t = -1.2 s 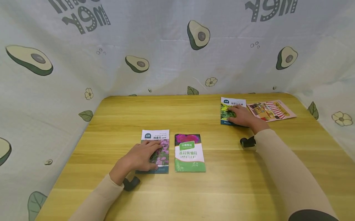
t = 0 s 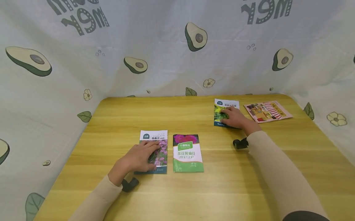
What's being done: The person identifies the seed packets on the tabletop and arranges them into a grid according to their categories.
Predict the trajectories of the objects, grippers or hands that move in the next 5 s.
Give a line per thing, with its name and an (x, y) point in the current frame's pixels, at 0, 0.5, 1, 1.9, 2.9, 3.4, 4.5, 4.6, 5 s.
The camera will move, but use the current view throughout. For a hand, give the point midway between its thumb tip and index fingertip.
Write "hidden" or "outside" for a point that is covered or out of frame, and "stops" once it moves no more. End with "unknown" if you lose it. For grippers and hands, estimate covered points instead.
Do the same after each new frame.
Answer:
yellow flower seed packet: (226, 113) (224, 113) (222, 113) (216, 113) (210, 113) (207, 113) (200, 113) stops
right hand: (229, 115) (226, 115) (224, 115) (217, 115) (211, 115) (209, 115) (201, 115) stops

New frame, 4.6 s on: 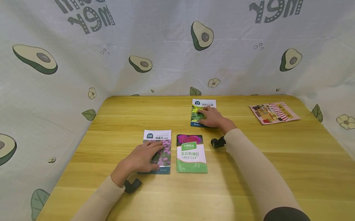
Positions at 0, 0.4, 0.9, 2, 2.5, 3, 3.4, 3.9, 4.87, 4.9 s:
yellow flower seed packet: (204, 113) (201, 113) (198, 113) (191, 112) (188, 112) (185, 113) (183, 113) (179, 113) hidden hidden
right hand: (206, 115) (203, 115) (201, 115) (193, 115) (190, 115) (189, 116) (188, 117) (183, 117) unknown

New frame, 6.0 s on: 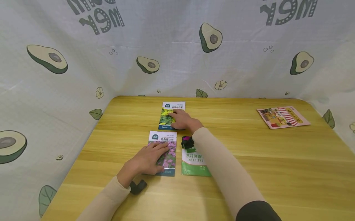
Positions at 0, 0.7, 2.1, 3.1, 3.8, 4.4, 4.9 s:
right hand: (175, 119) (172, 119) (233, 109) (286, 112) (285, 116) (286, 123) (285, 120)

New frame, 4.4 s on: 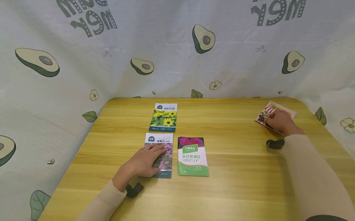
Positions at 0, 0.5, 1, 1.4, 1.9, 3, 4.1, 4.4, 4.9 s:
right hand: (279, 121) (279, 119) (279, 118) (279, 120) (279, 120) (277, 120) (273, 122) stops

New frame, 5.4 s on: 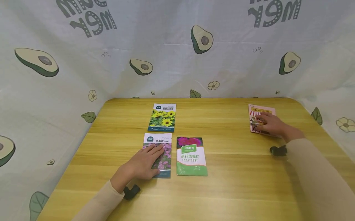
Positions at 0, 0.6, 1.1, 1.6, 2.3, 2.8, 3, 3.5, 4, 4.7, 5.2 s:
pink seed packet with striped awning picture: (263, 119) (259, 120) (258, 120) (258, 120) (254, 120) (248, 121) (246, 121) (241, 120) (236, 121) (230, 121) (226, 121)
right hand: (265, 122) (260, 123) (261, 123) (261, 123) (256, 123) (250, 124) (248, 124) (243, 123) (239, 124) (233, 124) (229, 124)

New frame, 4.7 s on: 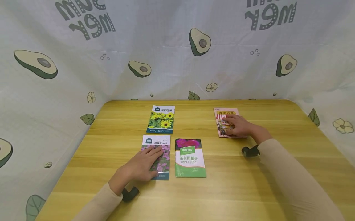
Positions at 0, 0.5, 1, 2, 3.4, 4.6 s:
pink seed packet with striped awning picture: (229, 122) (225, 122) (222, 122) (214, 121) (203, 120) hidden
right hand: (231, 125) (228, 125) (225, 125) (217, 124) (205, 123) unknown

